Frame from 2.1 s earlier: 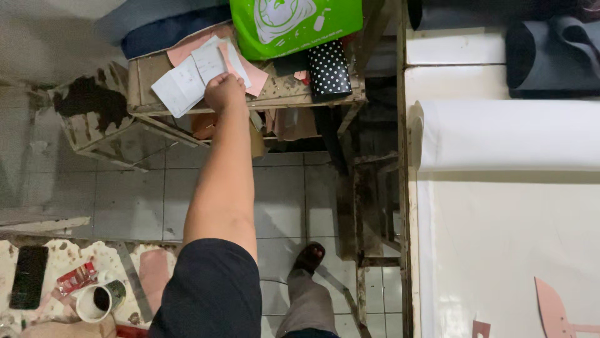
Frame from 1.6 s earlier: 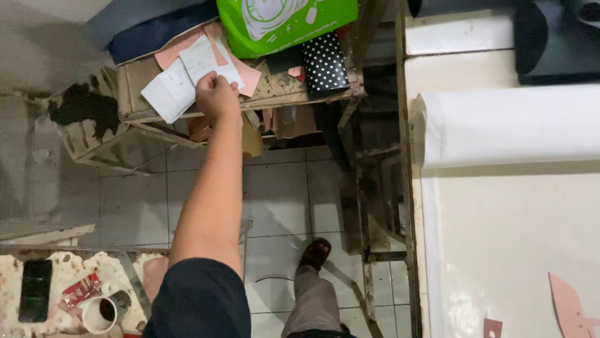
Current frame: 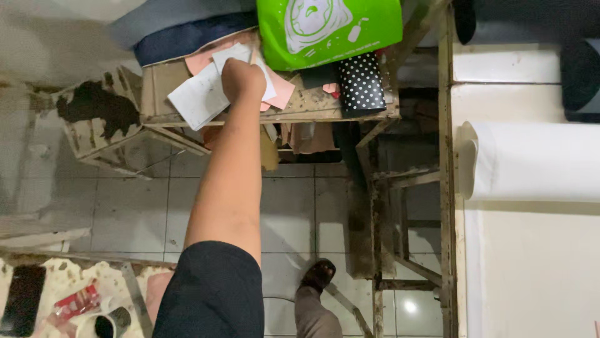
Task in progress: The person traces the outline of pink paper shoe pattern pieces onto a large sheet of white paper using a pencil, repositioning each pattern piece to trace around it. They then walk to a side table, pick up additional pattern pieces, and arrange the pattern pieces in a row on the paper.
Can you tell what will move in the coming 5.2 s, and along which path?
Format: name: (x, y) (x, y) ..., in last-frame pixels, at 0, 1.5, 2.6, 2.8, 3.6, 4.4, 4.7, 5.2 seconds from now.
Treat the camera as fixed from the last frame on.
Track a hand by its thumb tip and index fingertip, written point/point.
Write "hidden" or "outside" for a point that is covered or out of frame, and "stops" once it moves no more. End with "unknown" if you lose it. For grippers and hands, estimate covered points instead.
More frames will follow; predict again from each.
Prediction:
thin pink paper scrap: (254, 54) outside outside hidden hidden hidden hidden hidden
pink strip pattern with long slot: hidden (98, 316) (114, 328) (127, 330) outside outside outside outside
left hand: (256, 70)/(252, 73) outside outside outside outside outside outside outside
right hand: (519, 311)/(523, 325) outside/(121, 325) outside outside outside outside outside outside

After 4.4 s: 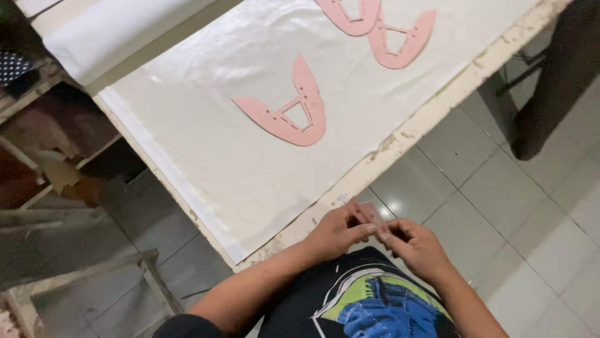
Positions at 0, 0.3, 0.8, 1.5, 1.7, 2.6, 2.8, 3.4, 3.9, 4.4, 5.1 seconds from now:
pink strip pattern with small holes: (361, 215) (394, 143) (389, 89) (387, 76) (388, 74) (403, 69) stops
pink strip pattern with long slot: (372, 217) (408, 144) (401, 85) (397, 70) (398, 69) (329, 132) (329, 132) (308, 170) (308, 173) (313, 165) (352, 131)
pink U-shaped shoe upper pattern: (291, 110) (291, 110) (291, 110) (290, 101) (308, 75) (358, 60) stops
left hand: (375, 226)/(375, 226) (351, 170)/(345, 151) (338, 160)/(330, 145) (327, 133)/(296, 130) (345, 114)/(315, 104) (314, 165)/(308, 154) (309, 168)/(306, 157) (316, 190)/(303, 172) (314, 192)/(304, 175) (311, 191)/(299, 173) (317, 184)/(306, 169)
right hand: (383, 236)/(380, 234) (410, 159)/(410, 164) (406, 98)/(408, 98) (408, 81)/(409, 77) (409, 78)/(409, 75) (342, 136)/(345, 137) (339, 138)/(345, 138) (323, 177)/(322, 173) (328, 179)/(315, 172) (333, 183)/(316, 166) (367, 151)/(355, 137)

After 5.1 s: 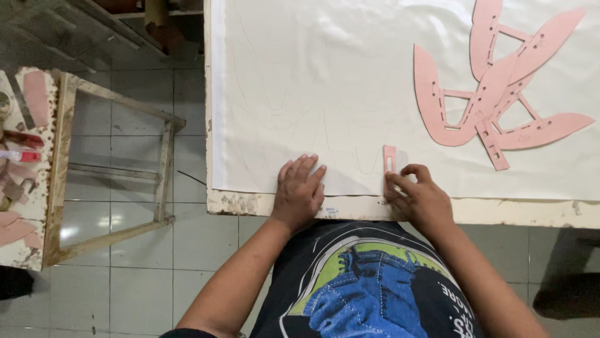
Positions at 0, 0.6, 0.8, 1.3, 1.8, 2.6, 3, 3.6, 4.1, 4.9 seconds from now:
pink strip pattern with small holes: (492, 146) (492, 146) (492, 146) (492, 146) (492, 146) (492, 146) (562, 177) outside outside outside
pink strip pattern with long slot: (389, 168) (317, 160) (311, 161) (306, 161) (361, 173) outside outside outside outside outside
left hand: (320, 186)/(322, 167) (317, 188)/(318, 164) (314, 187)/(316, 163) (308, 184)/(316, 163) (334, 180)/(343, 160) (494, 201)/(504, 170) (566, 201)/(583, 181) outside outside outside
right hand: (386, 196)/(387, 176) (330, 190)/(320, 174) (331, 190)/(326, 168) (316, 190)/(327, 147) (360, 195)/(364, 185) outside outside outside outside outside

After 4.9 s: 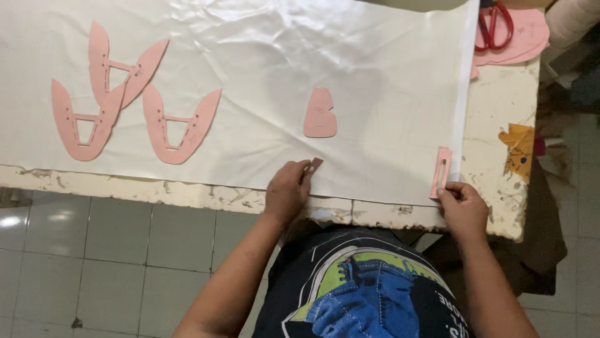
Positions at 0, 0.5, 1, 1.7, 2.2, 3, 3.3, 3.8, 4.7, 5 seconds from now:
pink strip pattern with long slot: (441, 173) (382, 158) (391, 152) (385, 152) stops
pink U-shaped shoe upper pattern: (86, 122) (86, 122) (95, 121) (105, 130) (109, 127) (105, 126) (104, 127) (104, 128) (96, 129) (96, 133)
pink U-shaped shoe upper pattern: (121, 71) (121, 71) (121, 71) (121, 71) (121, 71) (164, 61) (171, 102) (174, 135) stops
pink U-shaped shoe upper pattern: (177, 125) (177, 125) (177, 125) (177, 125) (210, 89) (211, 101) stops
left hand: (311, 172)/(309, 162) (310, 184)/(315, 158) (136, 144)/(114, 129) (126, 154)/(105, 142) (124, 159)/(103, 150) (123, 159)/(101, 150) (121, 158)/(101, 150) (123, 160)/(103, 151) (118, 160)/(81, 153) (118, 160)/(81, 155)
right hand: (441, 189)/(444, 188) (388, 177)/(393, 174) (397, 166)/(408, 169) (338, 131)/(348, 126) (217, 126)/(216, 109) (179, 94)/(181, 78) (188, 135)/(188, 120) (186, 171)/(187, 157) (196, 165)/(193, 151) (193, 165)/(193, 148)

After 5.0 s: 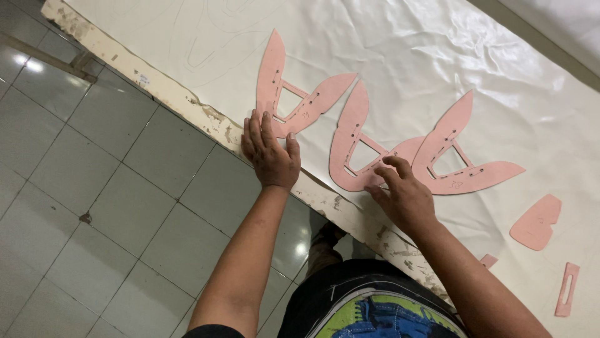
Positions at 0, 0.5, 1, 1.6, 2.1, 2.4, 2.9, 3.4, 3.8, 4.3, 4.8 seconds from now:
pink strip pattern with small holes: (487, 263) (487, 263) (487, 263) (487, 263) (487, 263) (487, 263) (487, 263) (487, 263) (487, 263) (487, 263) (479, 286)
pink strip pattern with long slot: (567, 289) (567, 289) (567, 289) (567, 289) (567, 289) (567, 289) (567, 289) (567, 289) (574, 306) outside outside
pink U-shaped shoe upper pattern: (457, 155) (459, 156) (468, 198) (455, 225) (450, 217) (449, 217) (445, 217) stops
pink shoe tongue pattern: (536, 223) (536, 223) (536, 223) (536, 223) (536, 223) (536, 223) (536, 223) (536, 223) (536, 223) (536, 223) (572, 254)
left hand: (290, 135)/(264, 112) (291, 134)/(269, 115) (285, 139)/(261, 119) (279, 140)/(259, 121) (279, 140)/(259, 120) (279, 140)/(259, 121) (279, 140)/(258, 121) (278, 144)/(258, 128) (424, 285)/(433, 278) (450, 320)/(468, 305) (456, 304)/(472, 289)
right hand: (369, 190)/(379, 173) (412, 199)/(425, 180) (436, 235)/(446, 218) (428, 268)/(436, 247) (426, 260)/(434, 241) (428, 259)/(435, 239) (425, 261)/(433, 242) (487, 288)/(498, 280) (550, 318)/(568, 313) (585, 314)/(599, 310) (544, 289)/(551, 271)

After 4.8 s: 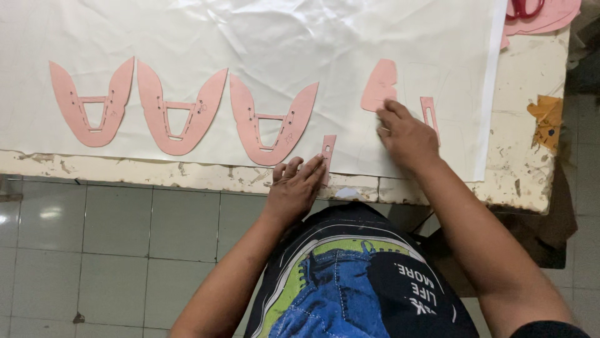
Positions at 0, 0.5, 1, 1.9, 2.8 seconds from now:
pink strip pattern with small holes: (326, 159) (346, 145) stops
pink shoe tongue pattern: (380, 86) (408, 99) stops
left hand: (318, 185)/(322, 165) (340, 170)/(342, 152) stops
right hand: (380, 129)/(380, 111) (383, 179)/(389, 162) (382, 181)/(388, 164) (382, 182)/(391, 165) (420, 183)/(429, 175)

